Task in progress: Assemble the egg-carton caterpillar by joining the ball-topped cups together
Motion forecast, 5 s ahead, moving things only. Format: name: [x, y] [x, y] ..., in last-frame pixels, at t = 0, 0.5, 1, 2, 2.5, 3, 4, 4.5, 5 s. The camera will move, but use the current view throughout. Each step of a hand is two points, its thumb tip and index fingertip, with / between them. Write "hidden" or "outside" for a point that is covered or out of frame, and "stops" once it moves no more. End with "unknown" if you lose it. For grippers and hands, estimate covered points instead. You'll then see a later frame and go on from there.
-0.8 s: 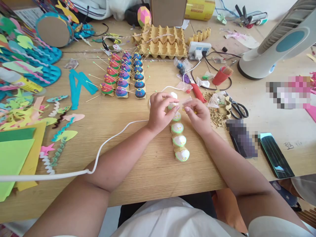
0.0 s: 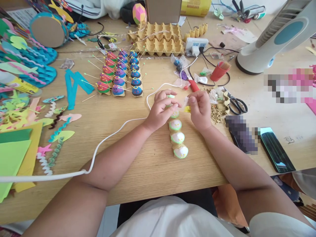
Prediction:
left hand: [177, 104]/[179, 106] [180, 107]/[183, 108] [184, 109]/[181, 109] [163, 92]/[163, 92] [164, 91]/[164, 93] [168, 92]/[168, 94] [174, 97]/[178, 105] [170, 95]/[177, 97] [166, 93]/[167, 93]
right hand: [192, 97]/[189, 99] [193, 97]/[190, 99] [196, 98]/[190, 99] [187, 93]/[190, 100] [184, 103]/[184, 105] [187, 96]/[186, 100] [178, 104]/[176, 102] [184, 102]/[182, 101] [182, 99]/[183, 102]

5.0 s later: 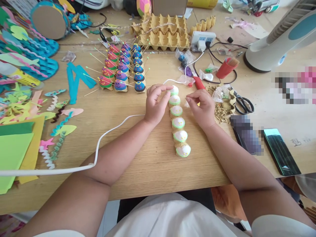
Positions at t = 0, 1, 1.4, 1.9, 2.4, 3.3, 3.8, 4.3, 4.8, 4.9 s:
left hand: [170, 89]/[171, 89] [185, 103]/[183, 98] [186, 105]/[185, 101] [183, 100]/[182, 99] [180, 94]/[179, 95] [178, 93]/[175, 97] [173, 89]/[172, 100] [176, 93]/[175, 96] [172, 86]/[170, 101] [173, 89]/[171, 99]
right hand: [186, 96]/[187, 100] [191, 94]/[186, 108] [187, 99]/[185, 112] [187, 95]/[187, 103] [193, 91]/[192, 97] [188, 96]/[188, 103] [189, 96]/[188, 103] [189, 96]/[187, 102] [193, 93]/[190, 106] [195, 92]/[190, 107]

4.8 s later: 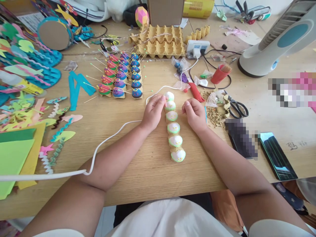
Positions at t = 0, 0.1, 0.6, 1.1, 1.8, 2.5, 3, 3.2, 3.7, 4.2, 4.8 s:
left hand: [165, 94]/[166, 107] [167, 96]/[167, 104] [175, 103]/[173, 103] [174, 103]/[173, 103] [173, 102]/[172, 102] [173, 102]/[172, 103] [172, 100]/[173, 105] [173, 102]/[174, 106] [173, 103]/[174, 107] [174, 103]/[174, 106] [172, 103]/[173, 102]
right hand: [185, 100]/[184, 111] [187, 99]/[185, 112] [183, 100]/[184, 105] [190, 92]/[184, 102] [195, 88]/[190, 105] [186, 96]/[186, 104] [177, 104]/[179, 104] [174, 108]/[176, 104] [174, 107]/[176, 107] [175, 108]/[176, 106] [180, 102]/[179, 101]

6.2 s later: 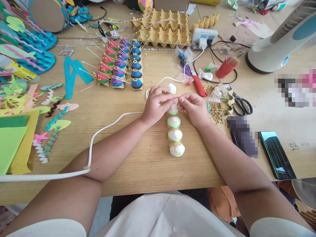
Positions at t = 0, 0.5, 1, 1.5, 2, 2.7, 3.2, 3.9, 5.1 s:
right hand: [178, 97]/[179, 101] [180, 95]/[180, 100] [178, 98]/[178, 102] [184, 93]/[181, 101] [181, 96]/[180, 101] [180, 97]/[178, 102] [180, 97]/[178, 102] [177, 100]/[178, 101] [177, 100]/[177, 102]

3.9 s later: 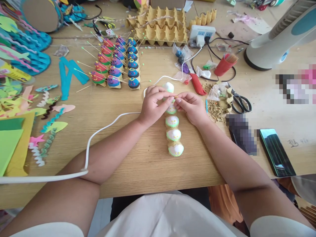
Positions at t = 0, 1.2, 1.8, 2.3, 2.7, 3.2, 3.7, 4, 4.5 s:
left hand: [173, 96]/[175, 95] [173, 96]/[171, 98] [172, 96]/[171, 98] [169, 95]/[172, 96] [165, 93]/[168, 92] [166, 93]/[169, 91] [167, 92]/[169, 92] [167, 93]/[169, 91] [169, 97]/[165, 89]
right hand: [175, 98]/[176, 100] [174, 99]/[175, 101] [176, 97]/[177, 100] [176, 97]/[177, 100] [171, 98]/[176, 100] [166, 96]/[175, 99] [165, 96]/[175, 100] [165, 96]/[176, 100] [169, 94]/[177, 99]

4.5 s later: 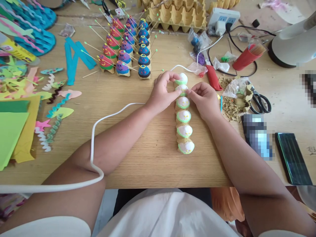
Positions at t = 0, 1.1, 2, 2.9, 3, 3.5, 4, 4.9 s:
right hand: [183, 87]/[190, 93] [184, 93]/[184, 94] [184, 93]/[184, 95] [185, 92]/[186, 92] [184, 91]/[186, 91] [185, 89]/[188, 91] [180, 91]/[188, 94] [189, 83]/[192, 92]

